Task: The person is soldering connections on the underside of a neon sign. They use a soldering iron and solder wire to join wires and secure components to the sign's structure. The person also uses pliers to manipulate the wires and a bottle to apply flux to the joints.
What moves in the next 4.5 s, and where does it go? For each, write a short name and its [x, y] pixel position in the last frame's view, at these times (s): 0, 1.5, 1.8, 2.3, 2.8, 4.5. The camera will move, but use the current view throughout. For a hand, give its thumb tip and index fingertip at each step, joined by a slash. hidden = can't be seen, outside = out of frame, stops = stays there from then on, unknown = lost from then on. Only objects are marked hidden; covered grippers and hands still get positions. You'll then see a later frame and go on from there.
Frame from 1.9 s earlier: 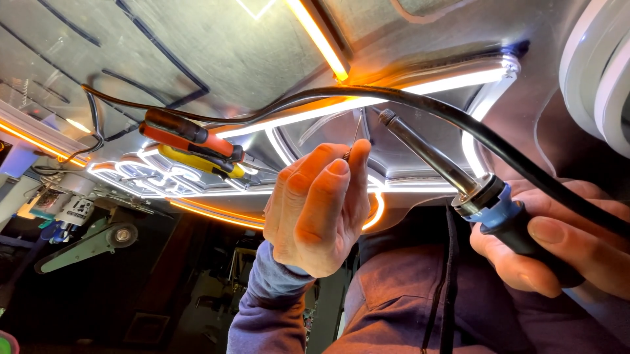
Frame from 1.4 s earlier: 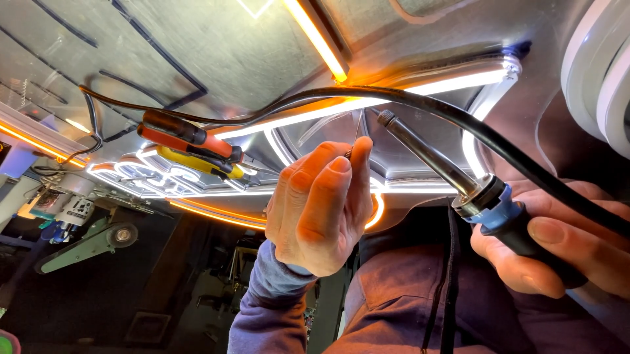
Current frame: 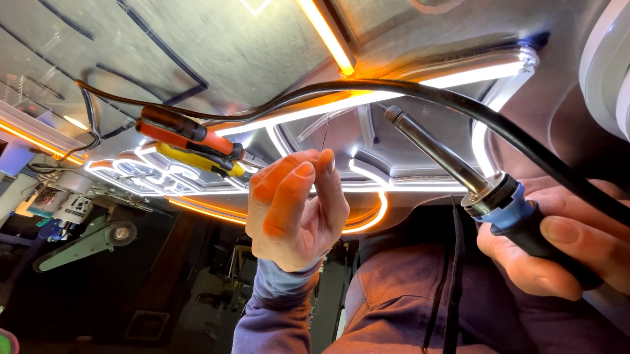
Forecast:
soldering iron with blue and black handle: [499, 202] outside outside outside outside [582, 289]
left hand: [323, 154]/[302, 173] [174, 300]/[163, 304] [148, 283]/[140, 283] outside [215, 204]/[199, 202] [222, 198]/[215, 193]

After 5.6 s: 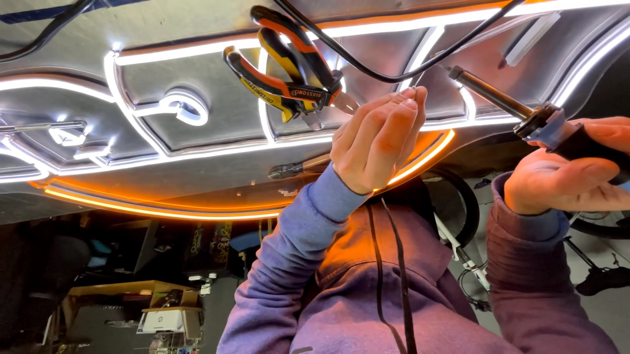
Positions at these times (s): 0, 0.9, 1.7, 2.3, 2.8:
soldering iron with blue and black handle: [546, 126] [546, 119] [542, 149] [525, 141] [526, 144]
thin solder wire: [417, 83] [418, 76] [415, 72] [418, 69] [420, 71]
left hand: [422, 94]/[410, 107] [419, 89]/[410, 98] [417, 86]/[407, 96] [425, 89]/[416, 90] [428, 90]/[419, 95]
right hand: [610, 158]/[600, 129] [607, 159]/[598, 118] [595, 200]/[625, 184] [563, 189]/[585, 161] [565, 190]/[583, 154]

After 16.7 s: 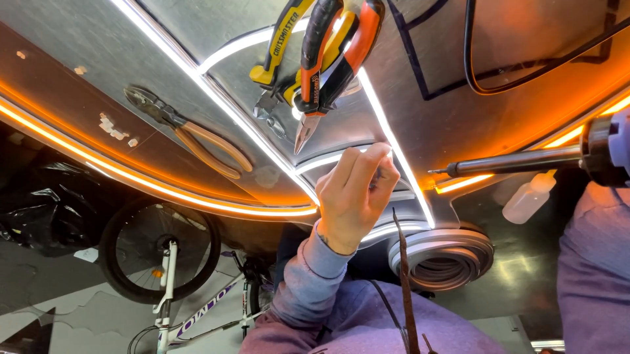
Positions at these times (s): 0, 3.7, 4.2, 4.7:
soldering iron with blue and black handle: hidden [509, 199] [446, 195] [458, 186]
thin solder wire: hidden [378, 165] [369, 162] [365, 159]
left hand: [381, 151]/[391, 148] [383, 174]/[369, 155] [372, 170]/[359, 155] [370, 167]/[353, 151]

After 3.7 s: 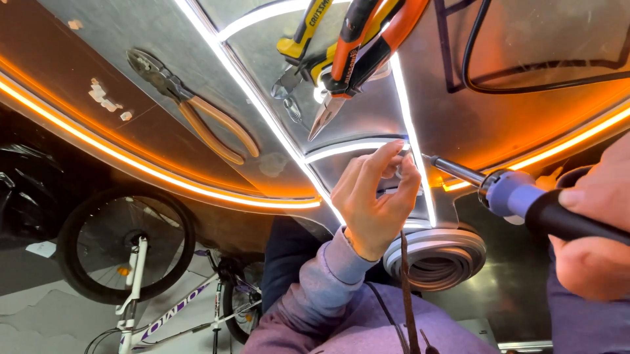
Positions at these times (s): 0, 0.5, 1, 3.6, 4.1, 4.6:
soldering iron with blue and black handle: [512, 194] [476, 181] [477, 176] [457, 153] [451, 153] [451, 154]
thin solder wire: [406, 151] [395, 148] [392, 145] hidden [371, 147] [372, 146]
left hand: [409, 161]/[399, 140] [396, 157]/[387, 140] [394, 154]/[382, 136] [380, 162]/[364, 138] [375, 153]/[364, 137] [375, 153]/[364, 137]
right hand: [530, 196]/[526, 194] [497, 204]/[524, 165] [515, 199]/[548, 164] [467, 167]/[489, 131] [485, 149]/[509, 156] [475, 154]/[503, 155]

